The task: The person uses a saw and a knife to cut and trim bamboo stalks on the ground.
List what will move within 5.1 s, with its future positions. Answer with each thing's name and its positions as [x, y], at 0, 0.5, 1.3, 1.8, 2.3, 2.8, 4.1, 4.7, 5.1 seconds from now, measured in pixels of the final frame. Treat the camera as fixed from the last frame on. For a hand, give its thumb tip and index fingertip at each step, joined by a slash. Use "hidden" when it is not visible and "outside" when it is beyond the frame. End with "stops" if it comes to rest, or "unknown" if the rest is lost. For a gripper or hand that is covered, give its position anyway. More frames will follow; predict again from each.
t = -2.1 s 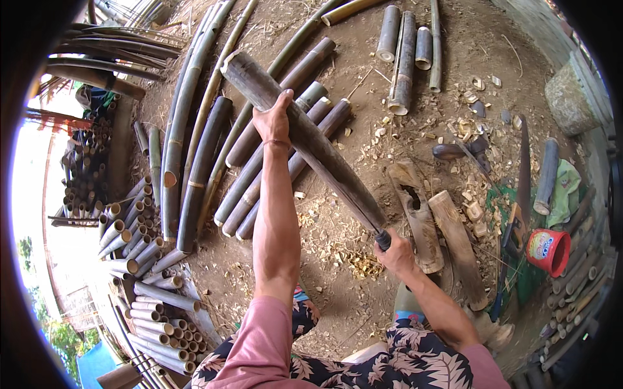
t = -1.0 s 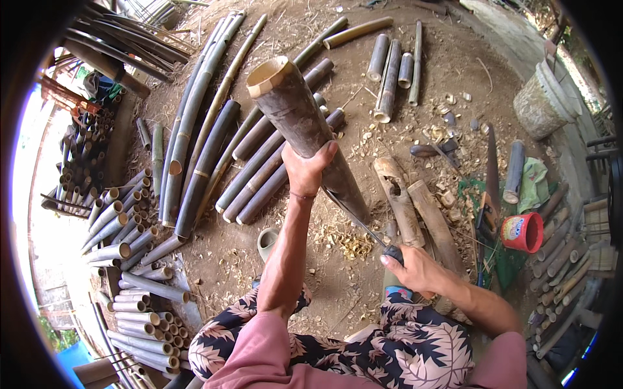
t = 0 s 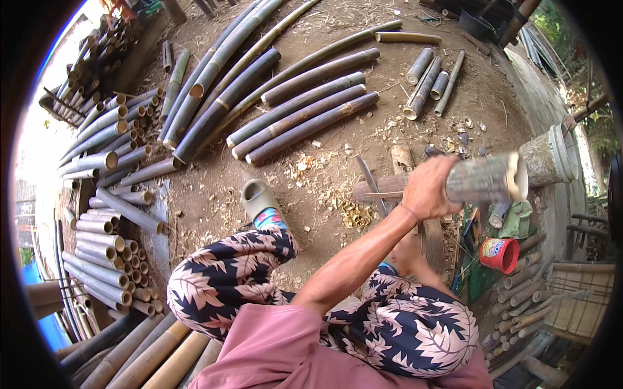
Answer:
thick slit bamboo tube: [443, 183] [446, 197] [352, 184] [349, 183] [350, 182] [350, 183] [364, 183] [370, 175] [370, 175]
black-handled machete: [376, 194] [369, 201] [467, 237] [410, 215] [393, 211] [405, 207] [449, 193] stops
blue-handled knife: [457, 273] [457, 273] [457, 273] [457, 273] [457, 273] [457, 273] [461, 267] [449, 169] [429, 158]
wooden club mallet: [433, 243] [433, 243] [433, 243] [433, 243] [433, 243] [433, 243] [433, 243] [433, 243] [455, 226]
left hand: [457, 198]/[453, 156] [466, 223]/[476, 179] [376, 199]/[377, 175] [318, 194]/[315, 181] [319, 194]/[319, 185] [326, 188]/[314, 185] [332, 199]/[335, 167] [438, 181]/[439, 167] [411, 169]/[419, 155]
right hand: [377, 233]/[378, 221] [382, 235]/[385, 236] [440, 285]/[438, 287] [395, 263]/[403, 254] [385, 256]/[393, 249] [392, 250]/[401, 246] [450, 291]/[457, 291] [435, 243]/[455, 231] [441, 264]/[454, 249]

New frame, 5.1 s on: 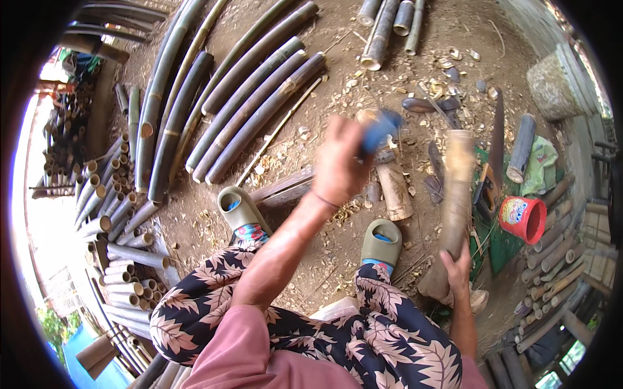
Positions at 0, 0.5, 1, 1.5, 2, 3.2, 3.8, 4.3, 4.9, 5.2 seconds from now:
blue-handled knife: [375, 136] [374, 194] [411, 189] [372, 192] [374, 178] [311, 123] [353, 130] [302, 157] [341, 201] [453, 228]
wooden club mallet: [456, 199] [484, 229] [475, 229] [473, 234] [487, 251] [453, 139] [431, 110] [438, 169] [431, 193] [417, 195]
left hand: [368, 147]/[371, 127] [394, 210]/[389, 202] [412, 207]/[421, 179] [403, 202]/[389, 198] [399, 182]/[387, 178] [342, 113]/[339, 121] [375, 131]/[367, 127] [310, 145]/[311, 156] [352, 197]/[352, 183] [437, 247]/[463, 234]
right hand: [443, 251]/[460, 227] [450, 271]/[469, 236] [434, 267]/[459, 229] [424, 276]/[449, 240] [407, 270]/[421, 237] [439, 207]/[440, 180] [428, 162]/[448, 97] [433, 191]/[437, 172] [420, 215]/[447, 194] [459, 196]/[446, 189]

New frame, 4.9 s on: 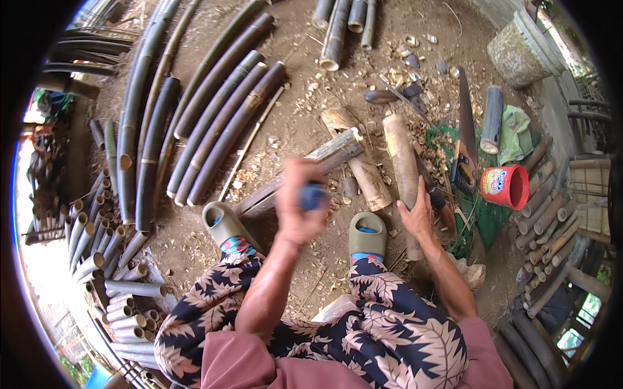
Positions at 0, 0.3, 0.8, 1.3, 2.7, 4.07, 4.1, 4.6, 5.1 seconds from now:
thick slit bamboo tube: [292, 177] [292, 177] [306, 185] [354, 264] [355, 239] stops
blue-handled knife: [311, 197] [428, 201] [552, 285] [419, 304] [393, 318] [359, 233] [357, 238] [355, 226] [345, 202]
wooden club mallet: [406, 180] [391, 181] stops
left hand: [324, 194]/[322, 180] [418, 229]/[440, 211] [312, 205]/[294, 200] [341, 245]/[361, 250] [348, 243]/[359, 243] stops
right hand: [399, 203]/[422, 177] [432, 176]/[419, 172] [542, 313]/[555, 279] [414, 346]/[429, 317] [405, 356]/[405, 337] [373, 257]/[371, 240] [373, 259]/[371, 242] [370, 245]/[369, 231] [357, 219]/[358, 206]

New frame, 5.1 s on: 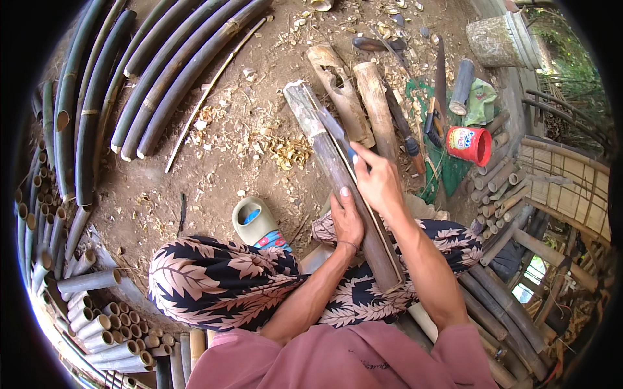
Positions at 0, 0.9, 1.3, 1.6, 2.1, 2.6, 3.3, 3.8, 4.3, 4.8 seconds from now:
thick slit bamboo tube: [346, 182] [352, 190] [346, 184] [347, 185] [344, 181] [346, 180] [347, 183] [349, 183] [418, 57] [357, 188]
blue-handled knife: [343, 140] [390, 192] [387, 242] [378, 220] [370, 209] [351, 170] [326, 132] [335, 95] outside [424, 209]
left hand: [342, 188]/[347, 189] [336, 189]/[358, 187] [337, 192]/[355, 191] [338, 194]/[356, 191] [339, 190]/[355, 186] [340, 189]/[357, 185] [337, 187]/[350, 182] [341, 181]/[344, 178] [340, 142]/[305, 122] [340, 169]/[370, 179]
right hand: [358, 158]/[355, 145] [406, 222]/[405, 197] [402, 269]/[401, 248] [393, 247]/[389, 225] [386, 239]/[384, 217] [363, 192]/[360, 168] [341, 151]/[339, 131] [339, 105]/[335, 94] [398, 125]/[393, 46] [425, 248]/[432, 218]

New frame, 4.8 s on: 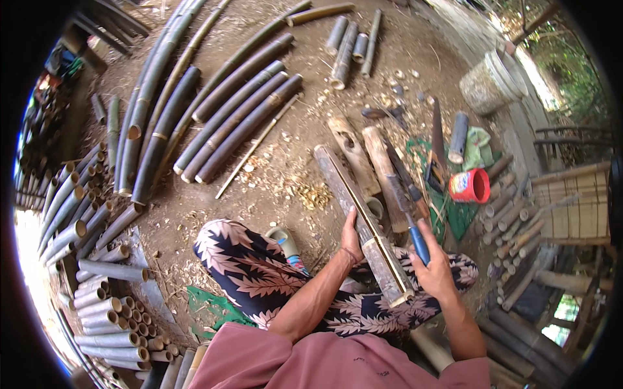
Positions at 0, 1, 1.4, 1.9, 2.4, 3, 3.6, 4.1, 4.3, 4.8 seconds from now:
thick slit bamboo tube: [364, 222] [357, 217] stops
blue-handled knife: [410, 222] [367, 209] [346, 167] [372, 205] [375, 241] [340, 176] [384, 217] [382, 255] [377, 246] [345, 188]
left hand: [350, 206]/[375, 214] [352, 218]/[363, 226] [352, 220]/[362, 226] [341, 218]/[364, 223] [342, 218]/[364, 226] [344, 217]/[361, 218] [338, 217]/[369, 221] [340, 218]/[367, 225] [340, 218]/[365, 225] [342, 218]/[362, 221]
right hand: [415, 255]/[418, 230] [378, 231]/[377, 214] [355, 182]/[354, 169] [387, 227]/[386, 210] [384, 258]/[384, 239] [347, 189]/[348, 177] [396, 235]/[395, 216] [392, 271]/[390, 251] [386, 263]/[384, 243] [355, 202]/[355, 189]

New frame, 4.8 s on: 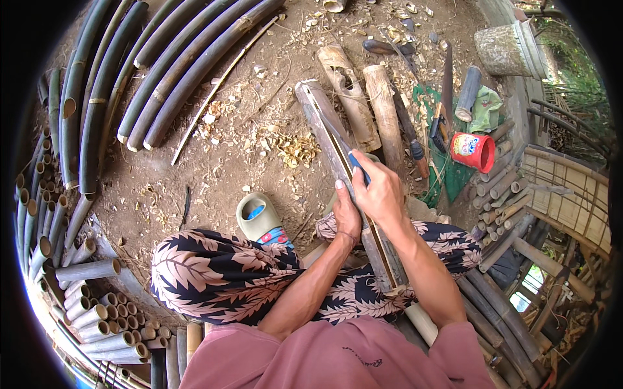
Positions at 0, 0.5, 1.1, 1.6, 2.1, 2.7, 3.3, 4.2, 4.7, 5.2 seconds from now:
thick slit bamboo tube: [351, 183] [352, 184] [326, 74] [294, 114] [301, 111] stops
black-handled machete: [409, 133] [409, 133] [409, 133] [409, 133] [409, 133] [409, 133] [409, 133] [408, 119] [433, 144] [418, 181]
blue-handled knife: [346, 153] [321, 117] [547, 202] [438, 190] hidden hidden [456, 199] stops
thin bamboo strip: [218, 86] [218, 86] [218, 86] [218, 86] [218, 86] [209, 86] [242, 44] [326, 43] [331, 90] [347, 97]
left hand: [334, 181]/[356, 181] [333, 181]/[352, 181] [331, 82]/[308, 64] [257, 149]/[246, 113] [260, 110]/[250, 102] [212, 73]/[217, 70] [243, 68]/[240, 63] [335, 50]/[332, 45] [344, 94]/[332, 83] [364, 100]/[354, 95]
right hand: [356, 171]/[357, 152] [328, 118]/[327, 108] [516, 189]/[516, 183] [425, 199]/[430, 194] [433, 132]/[439, 119] [434, 95]/[444, 88] [422, 122]/[426, 113] [426, 139]/[434, 127] [436, 182]/[431, 182] [409, 224]/[413, 213]

